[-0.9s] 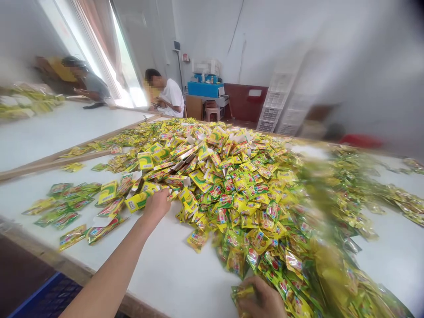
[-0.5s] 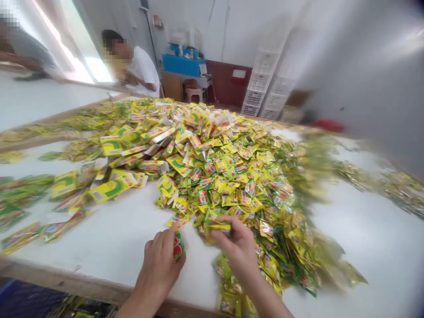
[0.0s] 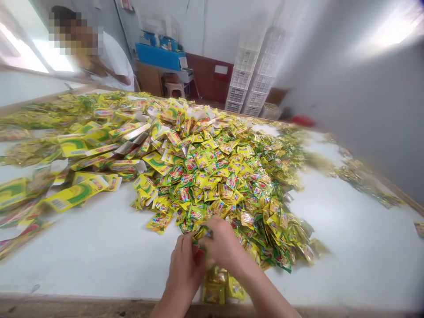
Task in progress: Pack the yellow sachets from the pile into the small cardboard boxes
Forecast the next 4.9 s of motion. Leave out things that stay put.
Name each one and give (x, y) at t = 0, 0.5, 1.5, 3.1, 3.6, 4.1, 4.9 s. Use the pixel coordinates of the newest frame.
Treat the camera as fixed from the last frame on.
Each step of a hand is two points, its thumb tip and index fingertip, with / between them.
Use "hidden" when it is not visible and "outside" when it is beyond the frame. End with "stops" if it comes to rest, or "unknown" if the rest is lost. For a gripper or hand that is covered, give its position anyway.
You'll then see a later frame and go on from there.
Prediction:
small yellow-green cardboard box: (197, 254) (192, 278) (189, 280) (188, 284) hidden hidden hidden
left hand: (201, 251)/(198, 234) (201, 268)/(198, 265) (189, 260)/(195, 255) (186, 275)/(192, 267) unknown
right hand: (205, 240)/(201, 233) (193, 265)/(194, 271) (194, 260)/(195, 260) (198, 275)/(194, 277) (198, 230)/(202, 229) (195, 214)/(197, 209) (178, 219)/(188, 225)

